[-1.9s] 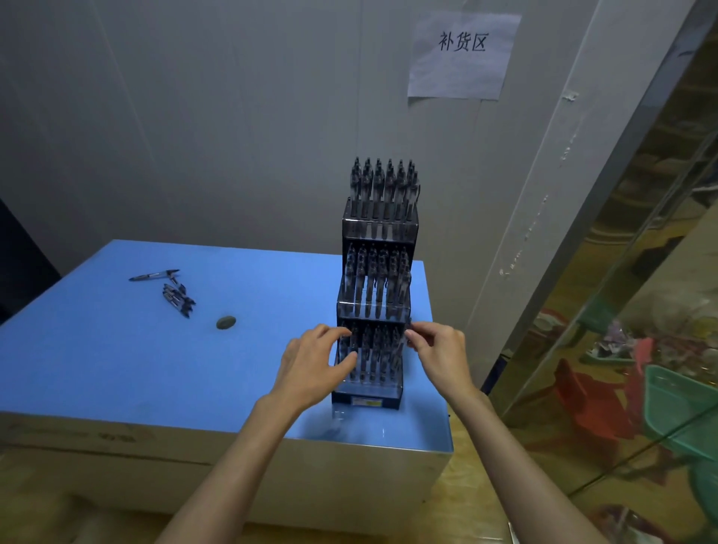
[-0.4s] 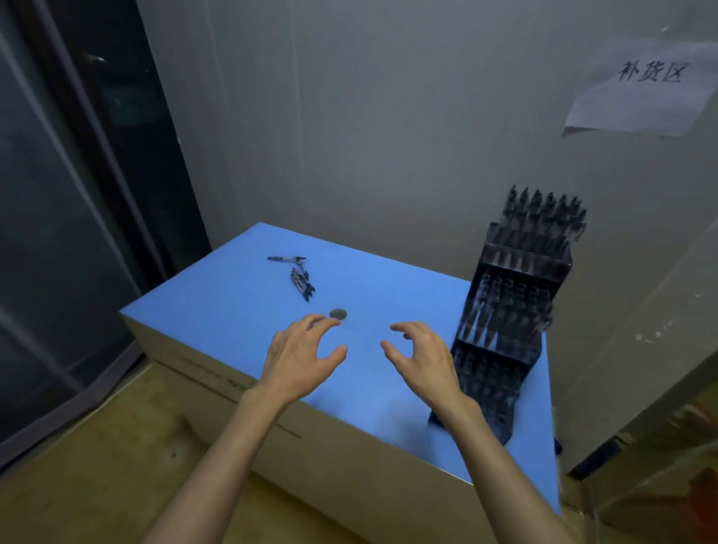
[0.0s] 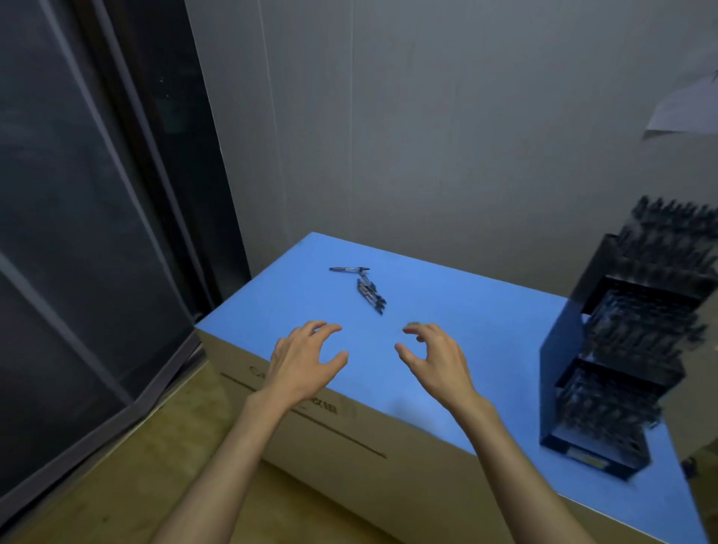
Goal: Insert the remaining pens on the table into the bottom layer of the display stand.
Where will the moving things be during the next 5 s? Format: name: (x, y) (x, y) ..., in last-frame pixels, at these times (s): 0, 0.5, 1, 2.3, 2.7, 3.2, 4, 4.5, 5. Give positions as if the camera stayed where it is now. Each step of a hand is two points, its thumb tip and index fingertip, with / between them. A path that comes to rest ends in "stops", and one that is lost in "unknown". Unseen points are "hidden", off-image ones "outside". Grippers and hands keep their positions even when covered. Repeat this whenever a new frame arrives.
bunch of black pens: (369, 293) (369, 293) (369, 293) (369, 293) (370, 291) (372, 292) (353, 287) (342, 272) (355, 269)
left hand: (344, 348)/(339, 324) (301, 302)/(302, 284) (305, 262)/(310, 254) (357, 266)/(358, 268) (363, 273)/(365, 273) (362, 294)/(374, 288) (342, 291)/(347, 291) (353, 279)/(337, 278) (360, 283)/(349, 281)
right hand: (399, 344)/(404, 332) (357, 306)/(364, 296) (357, 264)/(362, 260) (385, 300)/(390, 298) (391, 308)/(395, 306) (398, 313)/(400, 311) (373, 308)/(376, 307) (361, 312)/(364, 311) (372, 308)/(375, 306)

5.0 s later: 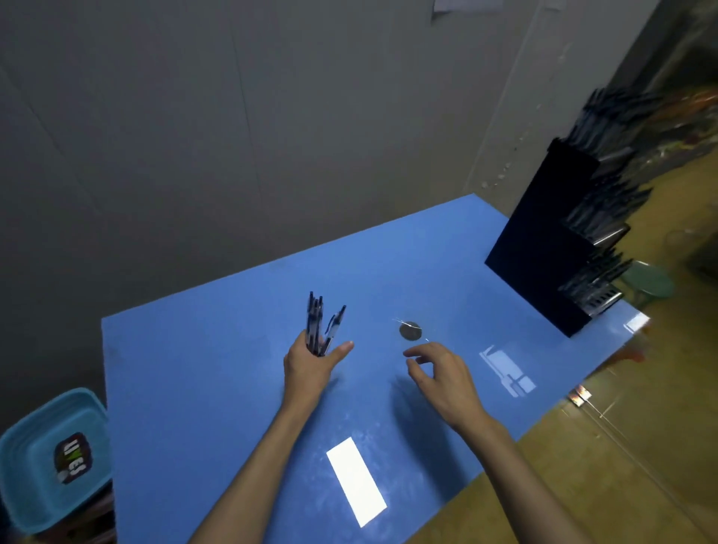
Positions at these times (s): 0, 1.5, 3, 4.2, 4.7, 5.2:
bunch of black pens: (320, 331) outside (681, 283) (646, 298) (664, 281) (678, 276)
black pen: hidden hidden (653, 278) (611, 296) hidden hidden
left hand: (349, 343)/(324, 352) outside (669, 292)/(649, 309) (616, 307)/(613, 325) (631, 292)/(631, 302) (643, 286)/(641, 296)
right hand: (411, 363)/(405, 357) outside (659, 273)/(653, 273) (613, 287)/(604, 287) (645, 267)/(632, 271) (643, 262)/(643, 268)

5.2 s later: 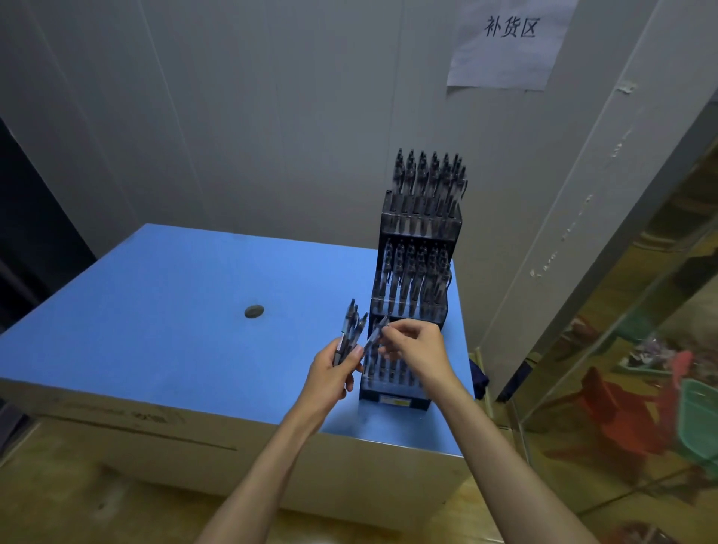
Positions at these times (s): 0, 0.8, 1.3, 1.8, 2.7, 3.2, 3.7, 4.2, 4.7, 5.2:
bunch of black pens: (349, 334) (327, 337) (331, 337) (343, 334) (341, 334) (336, 334) (337, 338) (358, 336) (367, 342) hidden
black pen: (375, 337) (388, 348) (386, 362) hidden hidden hidden hidden hidden hidden hidden
black pen: hidden hidden hidden (357, 336) (399, 342) (400, 351) (397, 367) hidden hidden hidden
black pen: hidden hidden hidden hidden hidden hidden hidden hidden (392, 346) (413, 349)
left hand: (360, 347)/(359, 358) (338, 348)/(333, 362) (342, 350)/(333, 364) (349, 355)/(344, 361) (341, 346)/(350, 358) (335, 347)/(344, 357) (336, 350)/(345, 361) (358, 349)/(364, 361) (367, 352)/(377, 362) (339, 342)/(352, 353)
right hand: (385, 329)/(380, 334) (398, 337)/(397, 333) (392, 349)/(391, 346) (390, 355)/(392, 365) (417, 326)/(413, 329) (408, 336)/(410, 329) (401, 358)/(403, 372) (398, 337)/(398, 335) (409, 335)/(410, 333) (421, 336)/(424, 331)

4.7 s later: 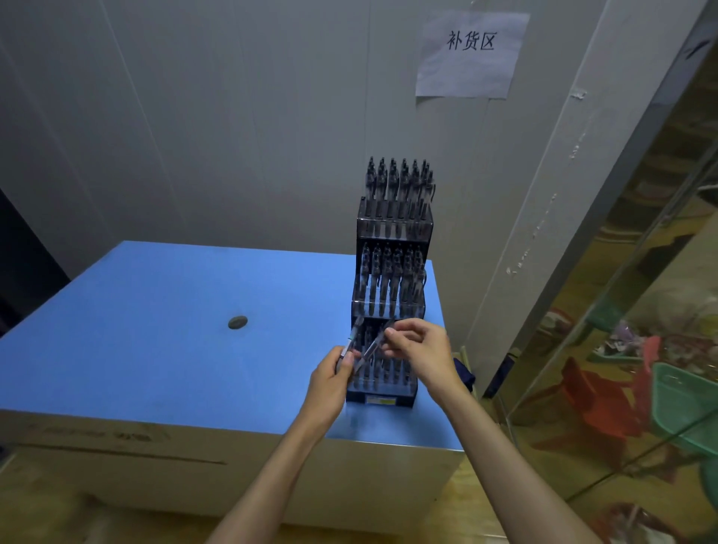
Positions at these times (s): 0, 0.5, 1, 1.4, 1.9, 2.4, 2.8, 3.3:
black pen: (374, 345) (394, 348) (387, 367) hidden hidden hidden hidden hidden
black pen: hidden (325, 330) (326, 333) (345, 334) (384, 331) (405, 354) (402, 354) (400, 368)
left hand: (349, 353)/(360, 362) (322, 346)/(335, 356) (322, 346)/(329, 357) (338, 343)/(351, 349) (370, 340)/(376, 343) (354, 342)/(345, 318) (356, 344)/(349, 323) (360, 343)/(352, 323)
right hand: (389, 333)/(390, 332) (401, 334)/(404, 329) (389, 359)/(393, 354) (391, 350)/(394, 345) (397, 321)/(396, 320) (409, 339)/(411, 335) (406, 344)/(406, 339) (404, 361)/(402, 361)

